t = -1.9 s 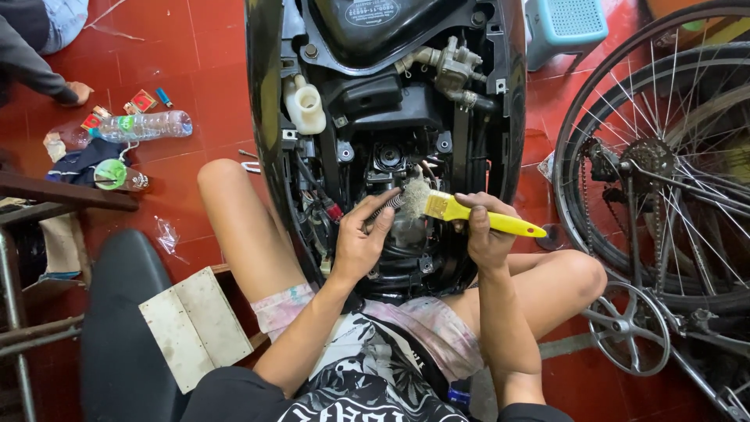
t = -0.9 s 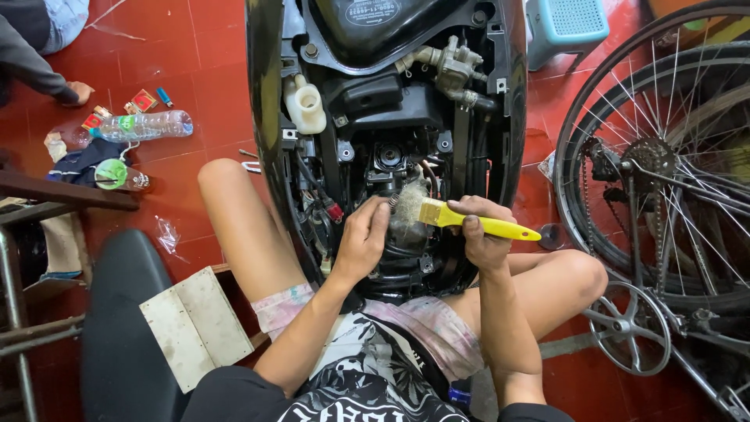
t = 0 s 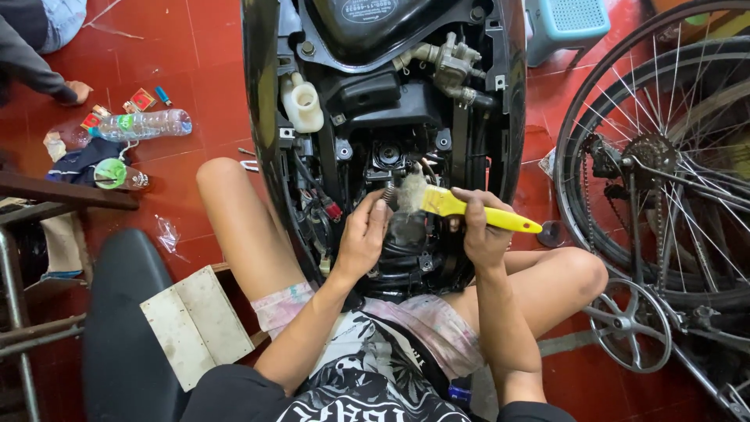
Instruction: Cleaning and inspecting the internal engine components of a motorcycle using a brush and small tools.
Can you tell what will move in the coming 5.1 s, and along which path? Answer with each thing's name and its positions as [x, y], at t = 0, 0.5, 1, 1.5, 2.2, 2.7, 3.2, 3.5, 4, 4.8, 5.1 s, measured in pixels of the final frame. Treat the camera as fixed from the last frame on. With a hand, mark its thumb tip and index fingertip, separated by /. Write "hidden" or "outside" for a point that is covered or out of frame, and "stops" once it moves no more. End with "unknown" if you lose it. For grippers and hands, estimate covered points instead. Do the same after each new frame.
yellow-handled paintbrush: [465, 209] [457, 212] [454, 208] [437, 217] [466, 185] [458, 191] [455, 193] [450, 197] [449, 197] [421, 227] [419, 223]
bent brown tube with coil spring: [384, 206] [382, 202] [383, 208] [372, 232] [437, 192] [430, 197] [425, 201] [424, 200] [422, 201] [391, 217] [393, 220]
left hand: [381, 204]/[397, 197] [384, 200]/[389, 181] [379, 206]/[390, 183] [353, 187]/[367, 174] [373, 199]/[376, 180] [375, 202]/[386, 184] [374, 213]/[378, 198] [376, 204]/[379, 193] [383, 200]/[387, 195] [367, 198]/[374, 192] [386, 208]/[384, 200]
right hand: [474, 196]/[456, 190] [458, 201]/[442, 194] [459, 202]/[445, 187] [437, 217]/[421, 193] [455, 195]/[445, 190] [449, 198]/[440, 193] [446, 198]/[434, 199] [442, 197]/[431, 202] [437, 202]/[429, 198] [407, 234]/[403, 232] [408, 234]/[404, 231]

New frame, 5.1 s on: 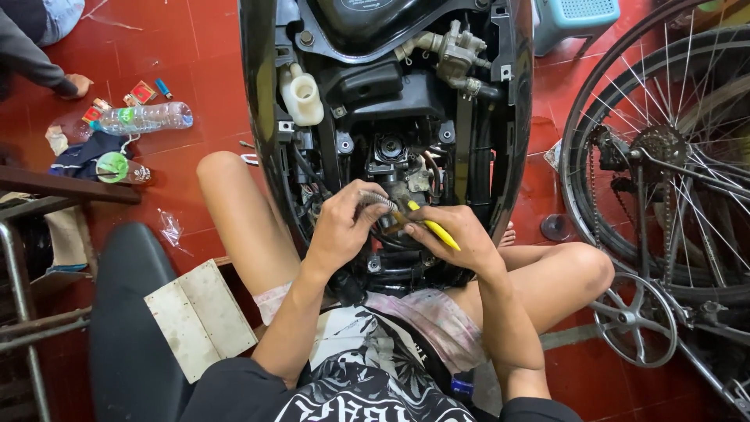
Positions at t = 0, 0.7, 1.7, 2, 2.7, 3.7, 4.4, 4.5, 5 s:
yellow-handled paintbrush: [422, 218] [426, 215] [410, 218] [408, 218] [408, 220] [417, 224] [459, 221] [457, 223] [466, 217]
bent brown tube with coil spring: [395, 215] [398, 211] [379, 195] [377, 199] [383, 210] [391, 204] [383, 245] stops
left hand: [388, 203]/[386, 195] [397, 204]/[392, 197] [374, 198]/[394, 184] [367, 204]/[390, 180] [361, 191]/[391, 186] [379, 194]/[399, 191] [377, 187]/[400, 218] [379, 188]/[398, 219] [386, 191]/[396, 222]
right hand: [410, 229]/[406, 226] [409, 225]/[406, 221] [391, 220]/[392, 218] [390, 221]/[390, 218] [392, 222]/[392, 219] [405, 217]/[394, 211] [459, 228]/[436, 210] [447, 222]/[433, 212] [455, 206]/[443, 203]

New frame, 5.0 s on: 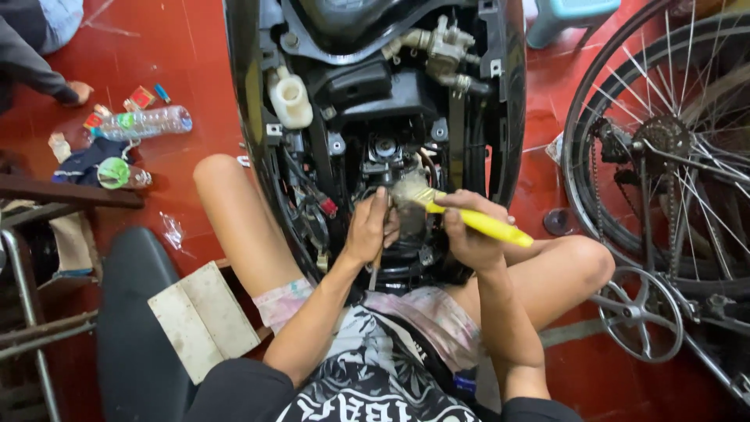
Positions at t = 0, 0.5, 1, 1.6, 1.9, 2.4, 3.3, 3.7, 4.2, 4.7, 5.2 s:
yellow-handled paintbrush: [461, 215] [425, 203] [396, 205] [402, 208] [419, 210] [424, 207] [401, 167] [399, 204] [410, 205] [401, 224] [451, 223]
bent brown tube with coil spring: [380, 244] [379, 242] [370, 233] [378, 225] [387, 210] [395, 207] [375, 160] [388, 212] [387, 208] [379, 222] [424, 215]
left hand: [380, 190]/[392, 221] [366, 187]/[390, 206] [339, 178]/[360, 185] [330, 179]/[356, 178] [322, 179]/[348, 176] [337, 189]/[364, 183] [345, 148]/[365, 144] [357, 167]/[381, 176] [344, 166]/[374, 169] [338, 160]/[361, 163] [362, 183]/[378, 187]
right hand: [449, 204]/[437, 201] [406, 208]/[404, 203] [384, 235]/[385, 197] [386, 240]/[387, 204] [405, 227]/[398, 213] [409, 215]/[407, 213] [390, 177]/[389, 164] [380, 209]/[383, 203] [389, 215]/[394, 209] [383, 232]/[386, 227] [428, 223]/[434, 224]

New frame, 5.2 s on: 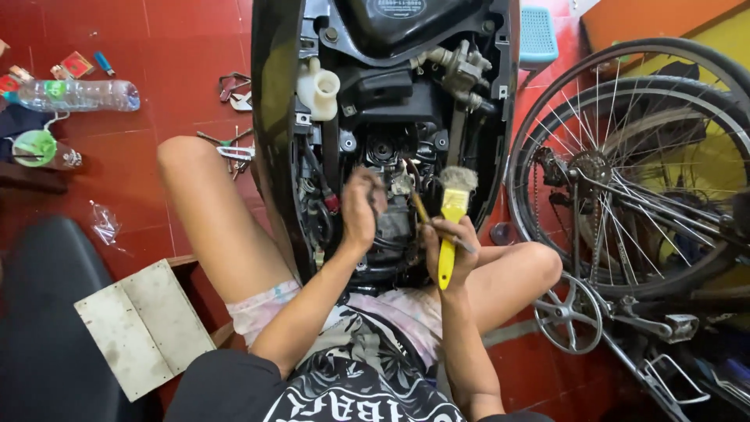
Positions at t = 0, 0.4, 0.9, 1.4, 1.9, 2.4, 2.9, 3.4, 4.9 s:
yellow-handled paintbrush: [451, 225] [439, 209] [416, 162] [420, 163] [408, 178] [421, 181] [408, 160] [407, 161] [391, 152]
bent brown tube with coil spring: [427, 217] [385, 210] [385, 215] [387, 214] [388, 219] [388, 218] [394, 196] [402, 213] [390, 207]
left hand: [367, 183]/[381, 188] [371, 187]/[381, 208] [368, 190]/[377, 211] [370, 189]/[385, 204] [371, 190]/[388, 199] [370, 190]/[385, 199] [385, 166]/[374, 153] [396, 185]/[378, 157] [371, 184]/[375, 174]
right hand: [429, 224]/[435, 225] [437, 213]/[439, 193] [404, 150]/[408, 161] [416, 147]/[411, 159] [399, 171]/[402, 177] [414, 178]/[409, 181] [386, 164]/[397, 156] [388, 165]/[399, 145] [391, 166]/[393, 156]

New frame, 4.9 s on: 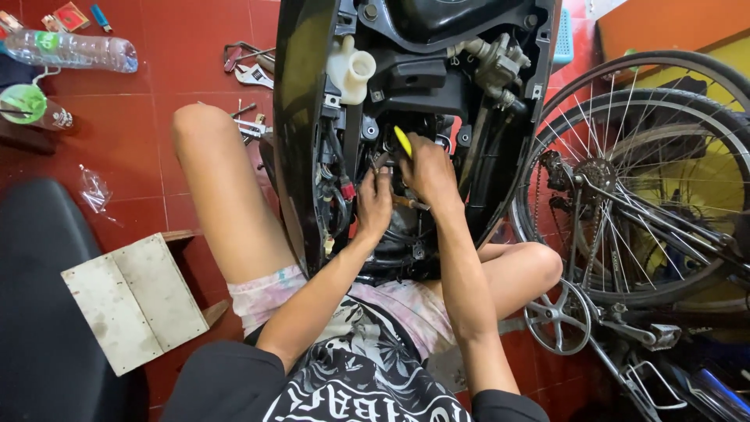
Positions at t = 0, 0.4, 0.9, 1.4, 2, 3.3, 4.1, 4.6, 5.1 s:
yellow-handled paintbrush: [405, 144] [417, 130] [424, 131] [423, 138] [431, 128] [408, 128] [416, 130] stops
bent brown tube with coil spring: [401, 200] [401, 202] [392, 204] [388, 209] [404, 211] [400, 208] stops
left hand: [384, 175]/[388, 165] [390, 171]/[399, 185] [386, 171]/[397, 154] [384, 172]/[392, 160] [403, 180]/[408, 195] [396, 177]/[402, 194] [390, 176]/[399, 161] [393, 175]/[402, 160] [393, 175]/[405, 161]
right hand: [405, 159]/[407, 149] [407, 141]/[418, 139] [418, 134]/[431, 121] [410, 142]/[418, 147] [427, 138]/[431, 130] [408, 144]/[416, 120] [410, 136]/[418, 122] [417, 134]/[422, 126] [418, 135]/[421, 135]

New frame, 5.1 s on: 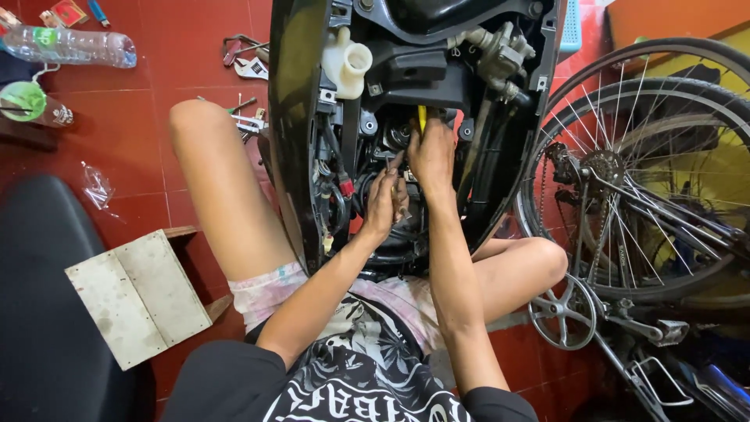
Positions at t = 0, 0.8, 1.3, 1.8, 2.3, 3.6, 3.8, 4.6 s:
yellow-handled paintbrush: [422, 121] [415, 123] [419, 127] [421, 150] [398, 135] [391, 144] [393, 144] [422, 147]
left hand: [394, 170]/[407, 155] [394, 169]/[410, 160] [387, 168]/[403, 164] [377, 167]/[395, 158] [372, 168]/[388, 159] [371, 166]/[387, 159] [371, 166]/[387, 158] [385, 153]/[381, 131]
right hand: [420, 128]/[424, 128] [412, 133]/[421, 115] [411, 134]/[419, 124] [411, 151]/[414, 145] [385, 141]/[399, 139] [402, 156]/[397, 139] [405, 154]/[398, 142] [411, 148]/[417, 138]

